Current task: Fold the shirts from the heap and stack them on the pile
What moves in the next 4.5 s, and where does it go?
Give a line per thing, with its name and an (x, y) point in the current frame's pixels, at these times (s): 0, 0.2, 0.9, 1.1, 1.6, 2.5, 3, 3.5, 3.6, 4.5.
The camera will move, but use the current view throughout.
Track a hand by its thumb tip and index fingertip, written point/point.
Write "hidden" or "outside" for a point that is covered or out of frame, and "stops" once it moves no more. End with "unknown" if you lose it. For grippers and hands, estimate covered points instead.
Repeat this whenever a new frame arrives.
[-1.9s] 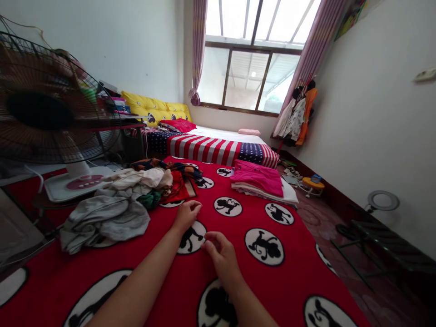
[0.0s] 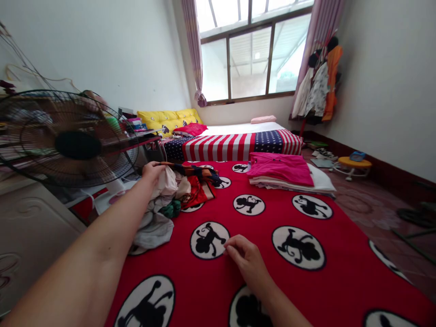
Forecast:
orange and navy striped shirt: hidden (187, 169) (259, 230) (268, 233) (265, 240) (250, 235) (250, 220) (267, 239) (268, 240) (268, 227)
right hand: (228, 246)/(225, 250) (228, 247)/(225, 251) (278, 218)/(260, 219) (272, 226)/(264, 226) (281, 214)/(263, 218) (269, 227)/(264, 214) (282, 224)/(283, 222) (338, 227)/(343, 216) (330, 223)/(331, 208) (332, 217)/(333, 211)

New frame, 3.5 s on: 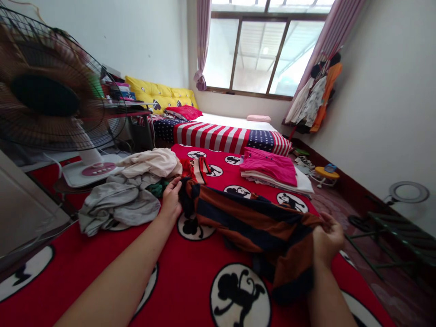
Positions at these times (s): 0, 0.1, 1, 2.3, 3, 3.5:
orange and navy striped shirt: (252, 227) (253, 228) (254, 217) (236, 209) (201, 254) (234, 265)
left hand: (183, 180)/(181, 176) (190, 181)/(186, 172) (201, 187)/(202, 191) (198, 185)/(198, 186) (207, 176)/(204, 180) (238, 203)/(241, 198)
right hand: (315, 222)/(320, 214) (311, 218)/(314, 205) (312, 214)/(312, 209) (281, 211)/(279, 210) (267, 221)/(258, 216) (278, 212)/(280, 212)

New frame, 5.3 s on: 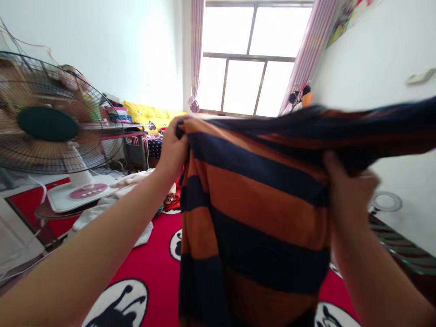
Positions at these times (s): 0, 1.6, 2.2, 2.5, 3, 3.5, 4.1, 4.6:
orange and navy striped shirt: (255, 213) (230, 269) (237, 256) (219, 262) (218, 266) (238, 263) (233, 258) (237, 253)
left hand: (196, 142)/(199, 132) (157, 279)/(162, 280) (223, 223)/(221, 211) (222, 223)/(221, 211) (218, 225)/(221, 211) (225, 224)/(222, 212) (223, 219)/(221, 211) (217, 199)/(214, 194)

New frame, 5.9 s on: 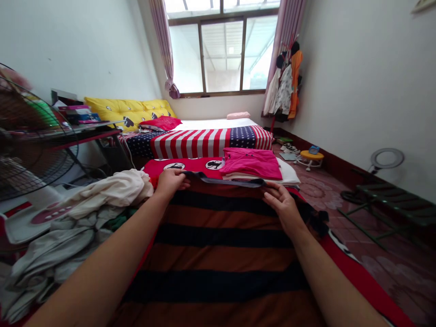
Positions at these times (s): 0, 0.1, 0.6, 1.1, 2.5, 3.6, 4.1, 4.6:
orange and navy striped shirt: (225, 254) (226, 254) (235, 251) (235, 262) (238, 293) (224, 301) (224, 271) (225, 270)
left hand: (185, 174)/(188, 173) (191, 178)/(194, 175) (219, 205)/(214, 192) (221, 235)/(215, 211) (222, 249)/(228, 241) outside/(122, 317) (170, 212)/(164, 212) unknown
right hand: (265, 193)/(267, 183) (258, 199)/(264, 182) (264, 202)/(276, 191) (259, 209)/(256, 204) (318, 293)/(319, 289) outside (218, 267)/(220, 267) (220, 265)/(222, 268)

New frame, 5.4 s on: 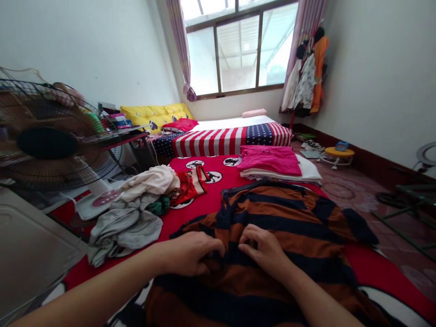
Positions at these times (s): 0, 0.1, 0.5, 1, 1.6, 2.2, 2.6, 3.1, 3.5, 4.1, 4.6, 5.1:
orange and navy striped shirt: (259, 254) (258, 254) (250, 248) (253, 244) (249, 245) (245, 232) (248, 231) (252, 234) (248, 232) (249, 231) (250, 234) (248, 250)
left hand: (204, 262)/(221, 253) (196, 232)/(210, 226) (192, 177)/(195, 176) (215, 182)/(215, 181) (217, 199)/(215, 192) (212, 175)/(211, 174) (224, 182)/(223, 174) (231, 187)/(226, 179) (238, 193)/(234, 181) (239, 194)/(235, 181) (237, 192)/(234, 181) (241, 216)/(236, 197)
right hand: (241, 246)/(242, 248) (241, 246)/(242, 248) (242, 246)/(241, 248) (244, 244)/(243, 245) (269, 192)/(272, 186) (282, 179)/(285, 177) (287, 181)/(303, 177) (263, 196)/(272, 187) (256, 197)/(258, 201) (256, 198)/(258, 198) (235, 213)/(236, 196) (252, 219)/(256, 199)

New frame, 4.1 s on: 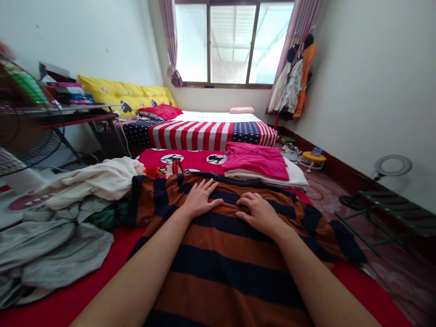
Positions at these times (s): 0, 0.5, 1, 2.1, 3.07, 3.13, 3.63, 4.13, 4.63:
orange and navy striped shirt: (232, 247) (233, 250) (229, 274) (232, 272) (237, 254) (236, 253) (240, 252) (235, 250) (235, 265)
left hand: (223, 200)/(219, 184) (221, 198)/(218, 183) (224, 229)/(219, 204) (244, 284)/(251, 262) (240, 244)/(239, 218) (240, 245)/(238, 218) unknown
right hand: (243, 206)/(244, 206) (216, 226)/(219, 203) (237, 235)/(243, 208) (274, 263)/(267, 248) (297, 204)/(300, 206) (297, 206)/(300, 209) (305, 198)/(306, 197) (283, 187)/(283, 182) (307, 235)/(315, 219)

